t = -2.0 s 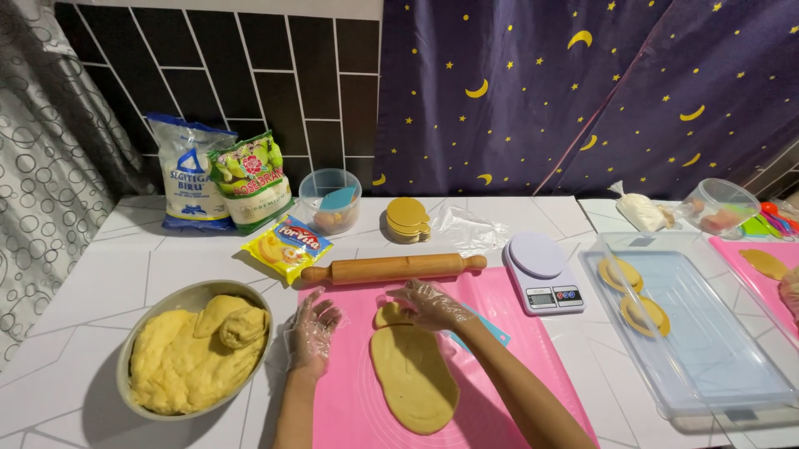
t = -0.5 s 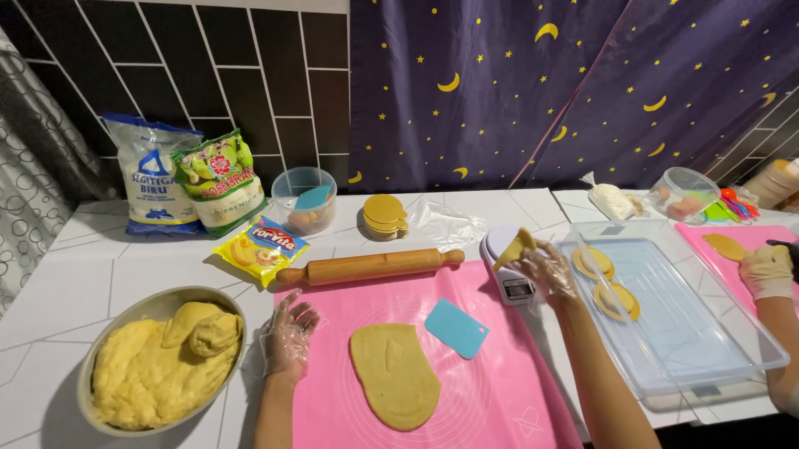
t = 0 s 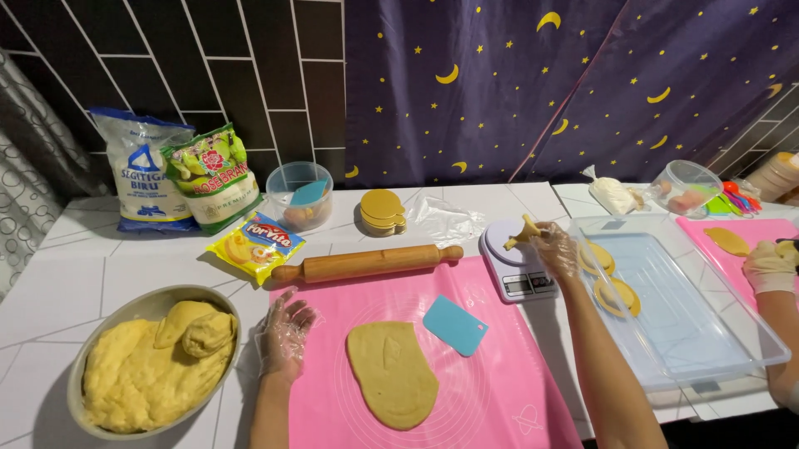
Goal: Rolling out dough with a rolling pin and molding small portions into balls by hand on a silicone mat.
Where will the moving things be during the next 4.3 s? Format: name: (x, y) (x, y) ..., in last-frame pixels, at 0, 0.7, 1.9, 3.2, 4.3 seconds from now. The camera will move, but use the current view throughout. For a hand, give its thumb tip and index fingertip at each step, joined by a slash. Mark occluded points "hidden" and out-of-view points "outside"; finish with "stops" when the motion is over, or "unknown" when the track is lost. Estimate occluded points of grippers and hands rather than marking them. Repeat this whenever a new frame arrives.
blue plastic dough scraper: (454, 326) (454, 326) (446, 326) (407, 329) (467, 317)
left hand: (281, 299)/(292, 290) (282, 299)/(293, 290) (371, 344)/(372, 335) (373, 350)/(371, 330) (350, 331)/(348, 312)
right hand: (531, 238)/(532, 228) (567, 266)/(569, 258) (448, 334)/(455, 316) (415, 325)/(394, 317) (432, 345)/(431, 334)

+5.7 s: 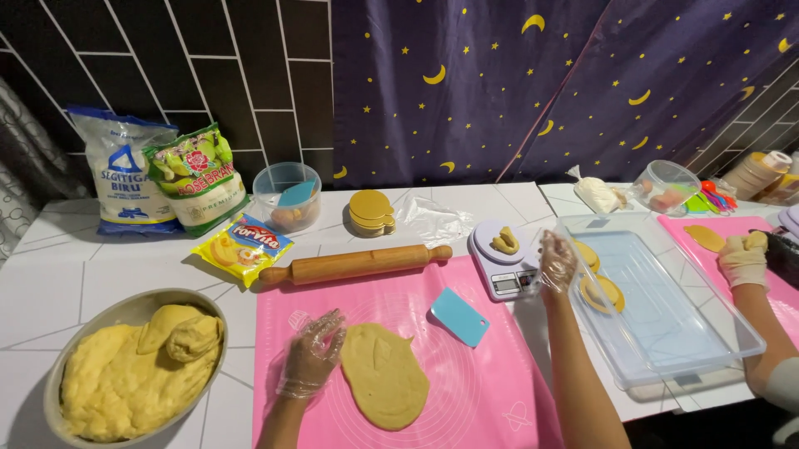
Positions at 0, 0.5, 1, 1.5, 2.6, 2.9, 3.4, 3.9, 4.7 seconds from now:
blue plastic dough scraper: (459, 317) (459, 317) (459, 317) (455, 315) (363, 317) (357, 321) (372, 323) (413, 326) (447, 330)
left hand: (340, 330)/(340, 314) (325, 322)/(323, 315) (333, 326)/(331, 318) (356, 343)/(356, 340) (358, 347)/(347, 321) (358, 347)/(349, 327) (353, 347)/(345, 328) (354, 347)/(345, 327) (338, 331)/(327, 314)
right hand: (546, 237)/(543, 235) (557, 277)/(554, 276) (475, 305)/(477, 293) (448, 338)/(464, 314) (380, 319)/(367, 304) (383, 318)/(368, 313) (401, 323)/(384, 318) (432, 324)/(422, 323) (393, 336)/(377, 330)

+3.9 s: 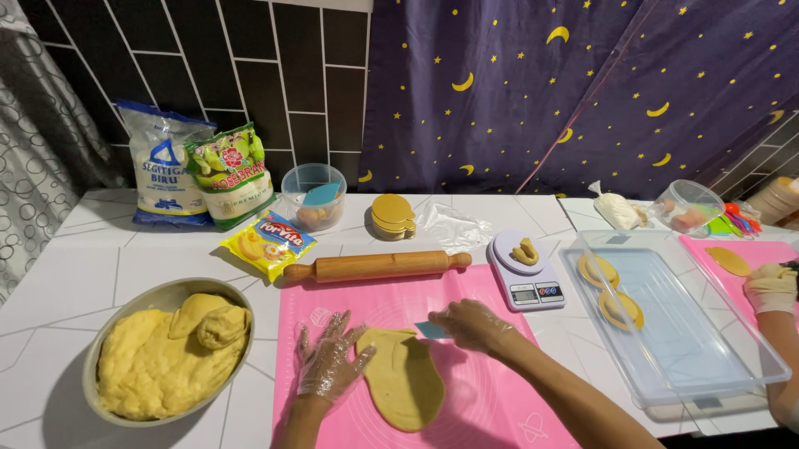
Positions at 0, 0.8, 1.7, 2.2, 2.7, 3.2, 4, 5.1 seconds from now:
blue plastic dough scraper: (433, 329) (467, 334) (467, 334) (467, 334) (467, 334) (467, 334) (467, 334) (451, 339)
thin dough strip: (397, 331) (404, 332) (393, 314) (420, 287) (527, 239) stops
left hand: (374, 347)/(364, 326) (357, 330)/(347, 313) (355, 327)/(345, 314) (355, 328)/(345, 314) (353, 330)/(345, 316) (354, 329)/(346, 316) (346, 330)/(344, 317) (400, 372)/(400, 345)
right hand: (450, 328)/(439, 327) (411, 338)/(395, 331) (406, 303)/(399, 302) (431, 280)/(425, 278) (534, 239)/(535, 234) (540, 247)/(539, 240) (540, 282)/(539, 276) (449, 351)/(447, 311)

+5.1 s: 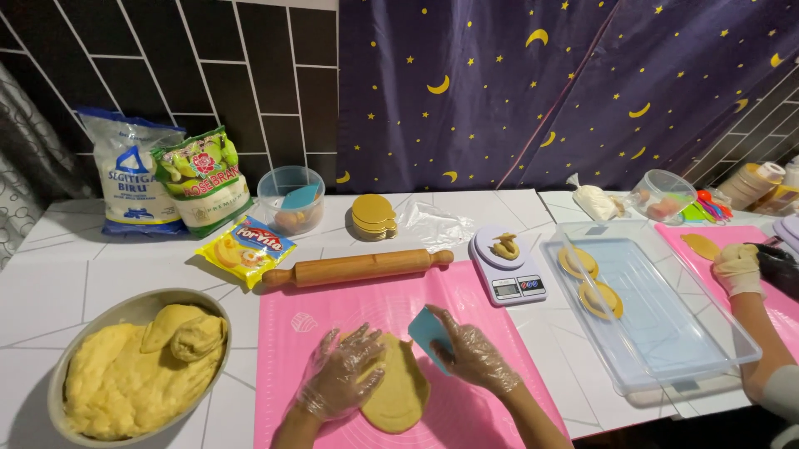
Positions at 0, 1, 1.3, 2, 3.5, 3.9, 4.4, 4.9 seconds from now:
blue plastic dough scraper: (431, 337) (398, 324) (435, 359) (459, 342) stops
left hand: (382, 372)/(382, 345) (385, 378)/(391, 360) (386, 373)/(391, 356) (364, 349)/(363, 331) (364, 347)/(362, 330) (357, 341)/(358, 329) (337, 330)/(341, 325) (337, 331)/(341, 325)
right hand: (432, 349)/(428, 309) (400, 326)/(391, 307) (437, 370)/(425, 328) (405, 342)/(399, 341) (519, 267)/(518, 257) (546, 269)/(549, 257) (541, 281)/(545, 277) (540, 282)/(543, 279)

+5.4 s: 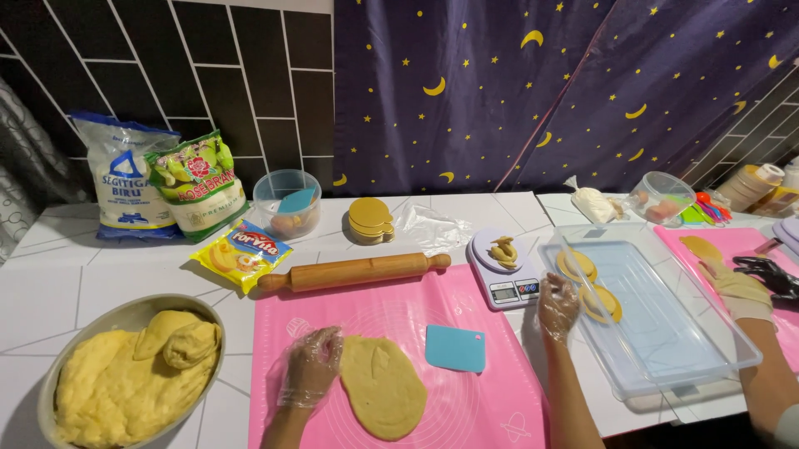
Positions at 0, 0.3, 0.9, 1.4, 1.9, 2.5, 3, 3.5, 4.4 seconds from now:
small lump of yellow dough: (503, 252) (503, 252) (502, 251) (499, 249) (495, 252) (449, 266) (359, 324) (343, 319) (348, 319)
left hand: (335, 337)/(339, 330) (335, 337)/(339, 330) (334, 336)/(338, 329) (334, 335)/(338, 329) (334, 336)/(339, 331) (344, 332)/(341, 322) (351, 294)/(371, 296) (331, 286)/(354, 308) (341, 292)/(352, 281)
right hand: (544, 278)/(548, 274) (514, 271)/(510, 239) (499, 264)/(502, 246) (496, 258)/(501, 244) (497, 256)/(491, 254) (448, 274)/(446, 258) (373, 318)/(373, 287) (391, 283)/(388, 273) (386, 295)/(384, 290)

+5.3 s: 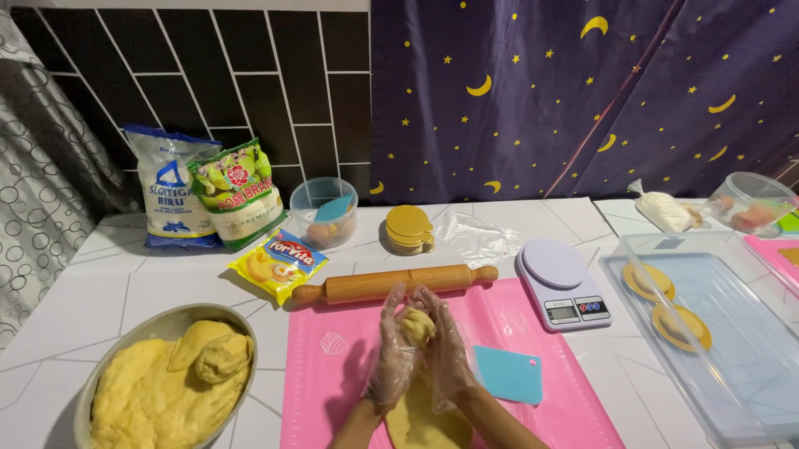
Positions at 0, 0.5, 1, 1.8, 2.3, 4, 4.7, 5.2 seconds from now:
small lump of yellow dough: (416, 327) (432, 332) (445, 342) (379, 333) (375, 338) (434, 341) (414, 312) (432, 333)
left hand: (385, 315)/(401, 289) (385, 330)/(379, 302) (384, 324)/(395, 320) (371, 304)/(378, 295) (353, 308)/(382, 287) (373, 324)/(371, 286) (354, 316)/(377, 287) (387, 329)/(371, 284)
right hand: (441, 306)/(419, 290) (437, 301)/(426, 313) (435, 300)/(442, 334) (453, 309)/(426, 300) (447, 308)/(425, 309) (435, 298)/(433, 337) (429, 304)/(404, 304) (435, 299)/(425, 301)

